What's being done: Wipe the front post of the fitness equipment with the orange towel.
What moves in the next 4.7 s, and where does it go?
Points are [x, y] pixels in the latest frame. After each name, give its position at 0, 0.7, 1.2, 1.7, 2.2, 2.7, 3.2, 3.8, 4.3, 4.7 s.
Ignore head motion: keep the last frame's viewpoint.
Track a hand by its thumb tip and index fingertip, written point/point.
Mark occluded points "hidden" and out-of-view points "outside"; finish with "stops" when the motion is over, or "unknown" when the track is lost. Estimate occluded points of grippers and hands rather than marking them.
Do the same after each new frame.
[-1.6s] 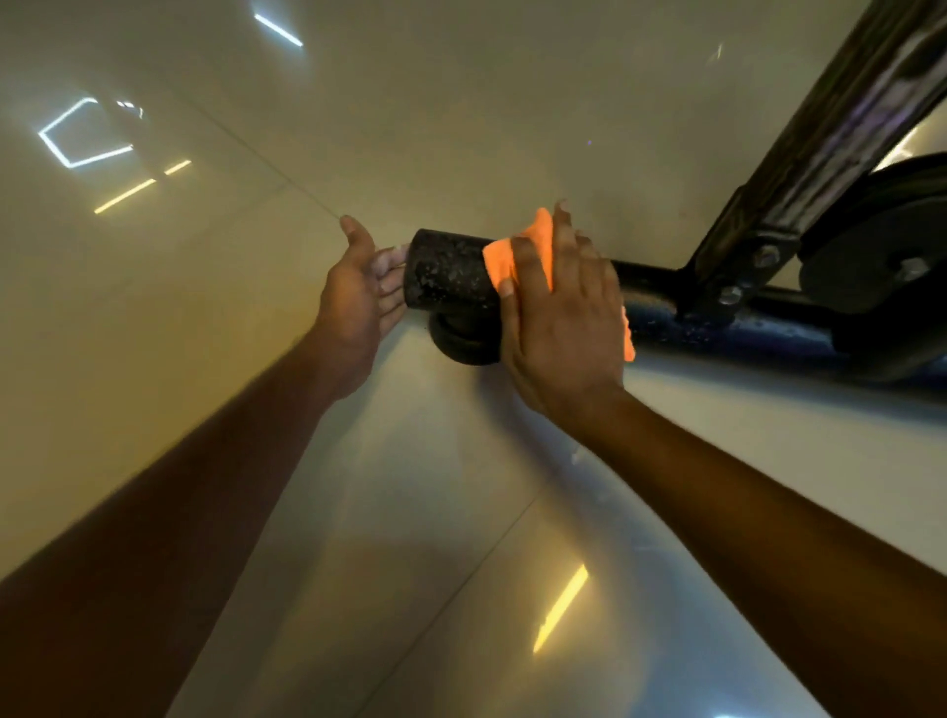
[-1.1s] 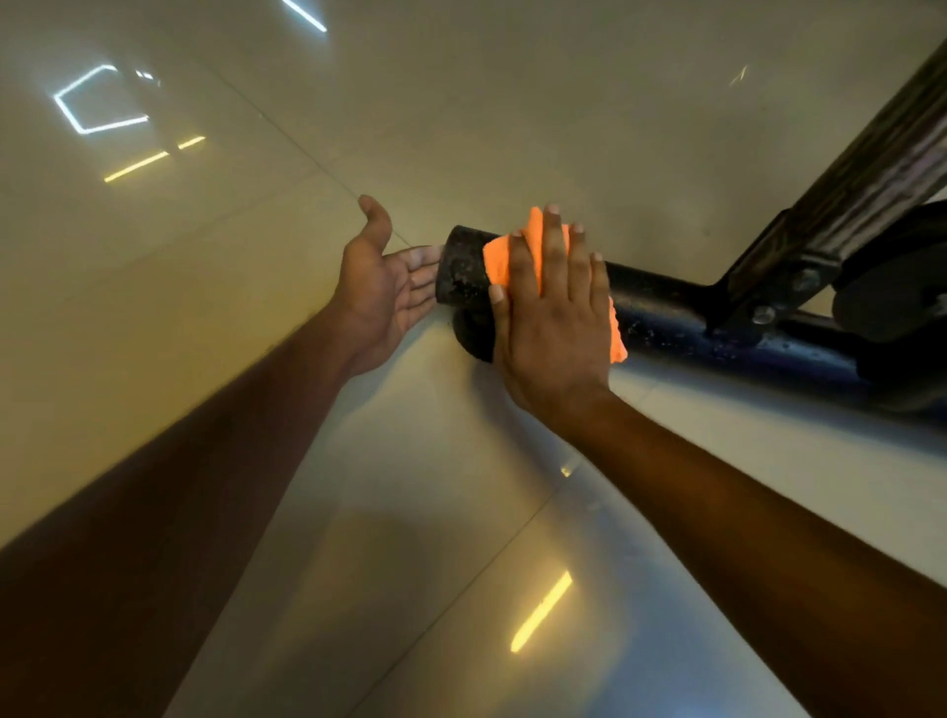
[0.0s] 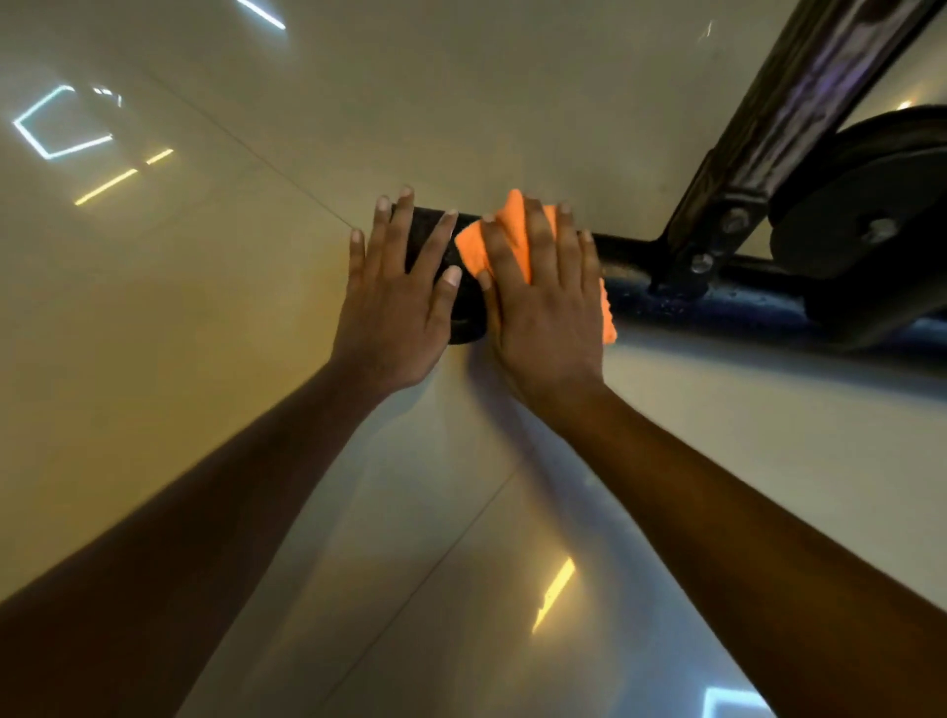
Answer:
orange towel: [527, 253] [547, 263] [827, 372] outside outside outside outside outside outside outside
left hand: [450, 267]/[442, 213] [503, 291]/[487, 225] [722, 381]/[718, 287] outside [900, 350]/outside [902, 348]/outside [944, 404]/outside outside outside outside
right hand: [494, 267]/[505, 213] [557, 302]/[548, 227] [820, 382]/[834, 304] outside outside [932, 343]/outside outside outside outside outside

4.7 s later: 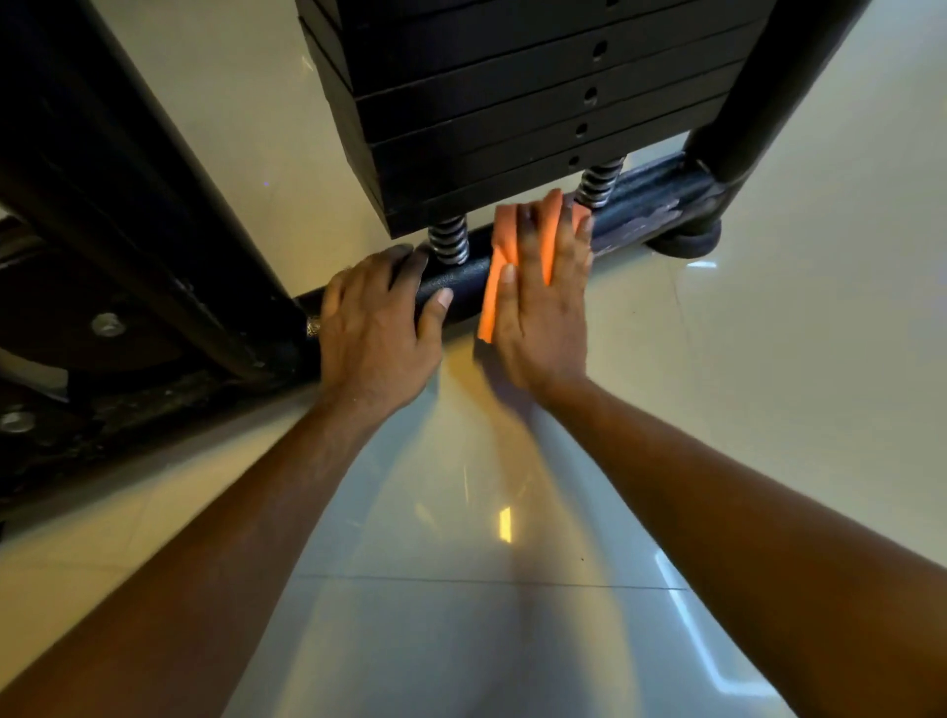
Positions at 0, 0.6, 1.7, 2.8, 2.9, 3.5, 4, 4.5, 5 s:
orange towel: [527, 252] [510, 254] [626, 237] [655, 201] [669, 189] [644, 211] [654, 207] [652, 210] [595, 247]
left hand: [439, 292]/[415, 252] [454, 294]/[416, 252] [546, 251]/[532, 210] [596, 235]/[551, 193] [597, 235]/[550, 193] [574, 232]/[551, 191] [538, 224]/[548, 188] stops
right hand: [506, 267]/[533, 205] [509, 270]/[506, 208] [617, 246]/[637, 191] [641, 215]/[641, 162] [662, 196]/[660, 147] [637, 229]/[640, 169] [633, 232]/[654, 171] [627, 228]/[653, 175] [564, 268]/[617, 213]

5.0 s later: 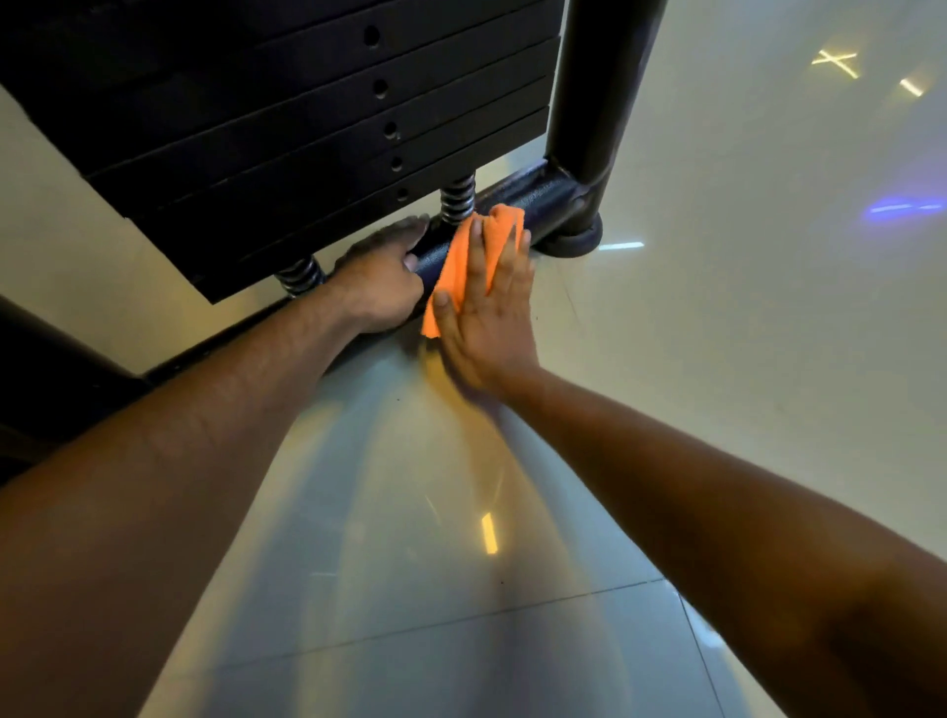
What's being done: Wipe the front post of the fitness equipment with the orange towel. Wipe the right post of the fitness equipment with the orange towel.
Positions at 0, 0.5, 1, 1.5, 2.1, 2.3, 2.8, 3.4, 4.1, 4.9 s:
orange towel: [469, 264] [450, 276] [535, 210] [523, 207] [498, 217] [521, 190] [535, 212] [524, 203] [638, 466] hidden
left hand: [406, 255]/[417, 215] [408, 257]/[421, 213] [431, 262]/[416, 213] [474, 244]/[427, 219] [471, 247]/[426, 223] [473, 244]/[426, 222] [474, 246]/[426, 219] [471, 251]/[429, 220] [486, 546]/[461, 433] unknown
right hand: [443, 289]/[484, 227] [418, 309]/[461, 238] [517, 233]/[533, 174] [515, 220]/[517, 159] [490, 219]/[481, 180] [512, 181]/[509, 160] [529, 246]/[529, 178] [513, 224]/[503, 176] [646, 484]/[598, 417] unknown

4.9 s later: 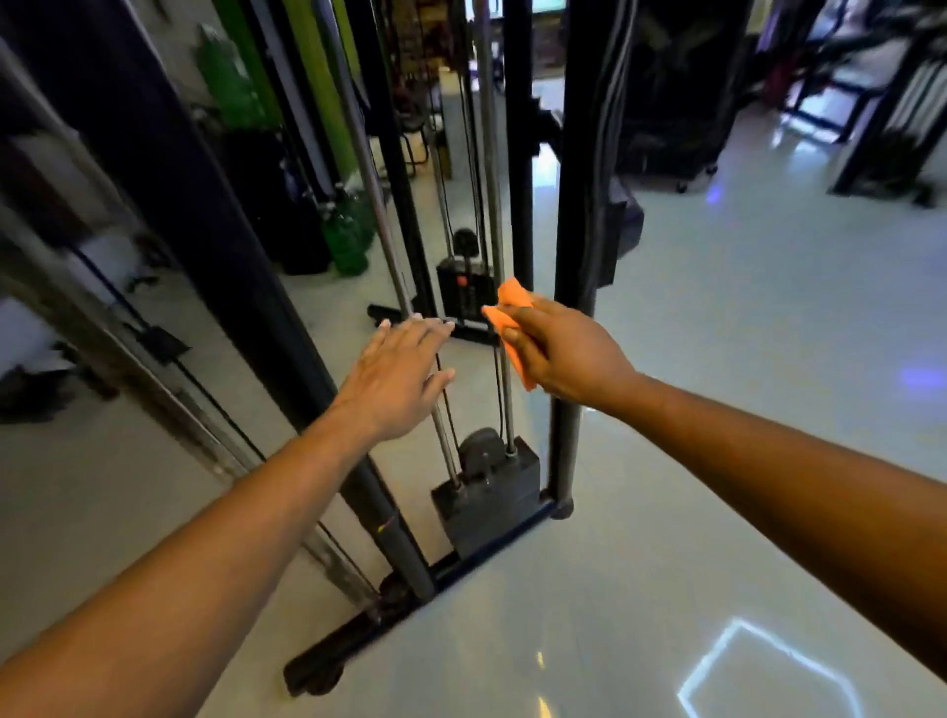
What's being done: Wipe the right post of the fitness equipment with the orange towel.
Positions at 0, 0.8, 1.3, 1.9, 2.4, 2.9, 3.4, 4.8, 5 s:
orange towel: [511, 324] hidden hidden hidden hidden hidden hidden hidden outside

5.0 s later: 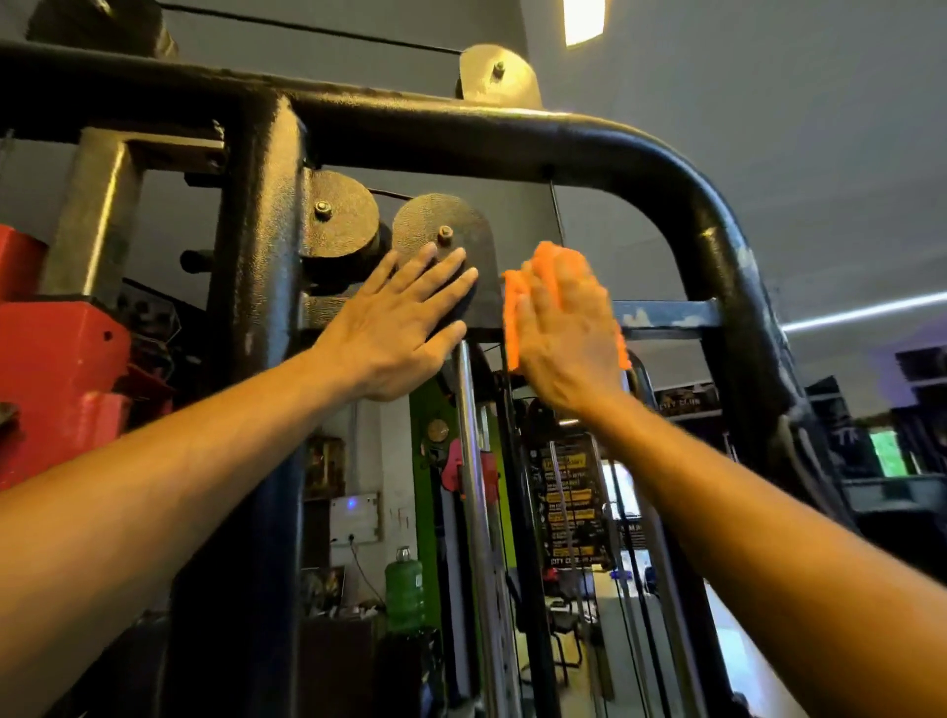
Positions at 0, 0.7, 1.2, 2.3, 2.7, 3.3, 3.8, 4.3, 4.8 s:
orange towel: [549, 302] [629, 313] [670, 310] [709, 296] [733, 268] [735, 279] [733, 283] [722, 272] [753, 329]
left hand: [466, 318]/[474, 260] [541, 337]/[541, 278] [581, 333]/[573, 278] [679, 325]/[662, 283] [707, 279]/[682, 273] [708, 199]/[689, 216] [701, 203]/[680, 224] [697, 201]/[677, 222] [736, 223]/[743, 253]
right hand: [522, 296]/[542, 245] [621, 329]/[630, 273] [656, 318]/[674, 263] [693, 319]/[711, 259] [716, 273]/[736, 221] [729, 276]/[744, 230] [724, 284]/[737, 235] [718, 266]/[733, 219] [744, 323]/[757, 274]

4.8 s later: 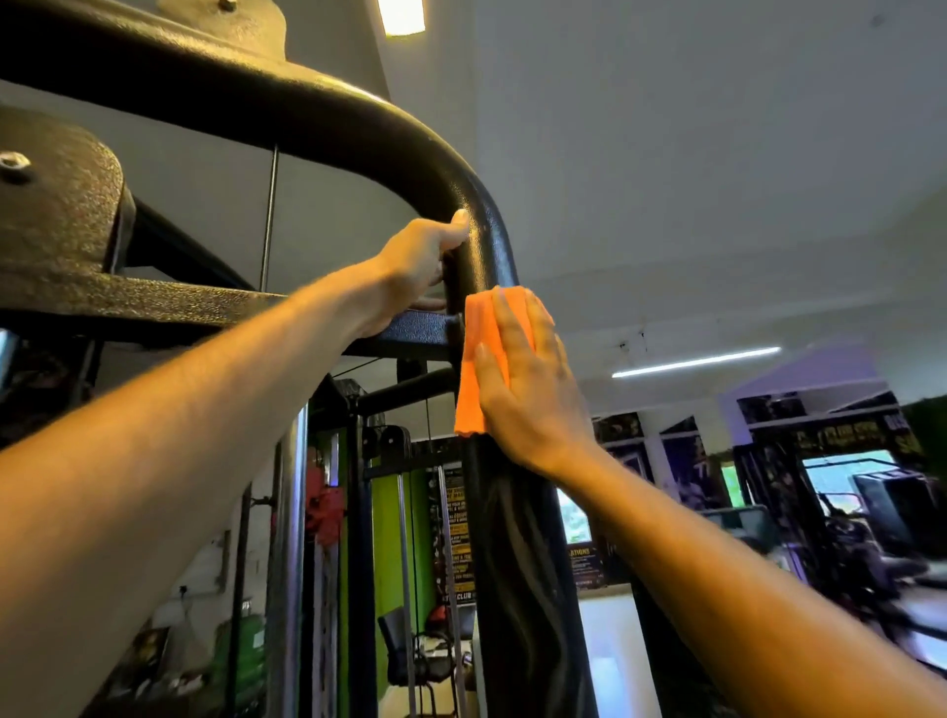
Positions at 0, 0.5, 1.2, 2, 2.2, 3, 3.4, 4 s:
orange towel: [496, 351] [506, 410] [508, 423] [537, 626] [518, 498] outside [536, 675] outside
left hand: [468, 217]/[486, 258] [440, 336]/[448, 387] [463, 361]/[484, 389] [479, 447]/[488, 434] [471, 436]/[489, 448] [478, 502]/[482, 475] [485, 525]/[485, 493] [491, 575]/[467, 537]
right hand: [481, 343]/[503, 286] [486, 405]/[507, 337] [485, 426]/[511, 359] [510, 629]/[536, 536] [491, 499]/[519, 425] outside/[545, 676] [499, 690]/[532, 585] outside

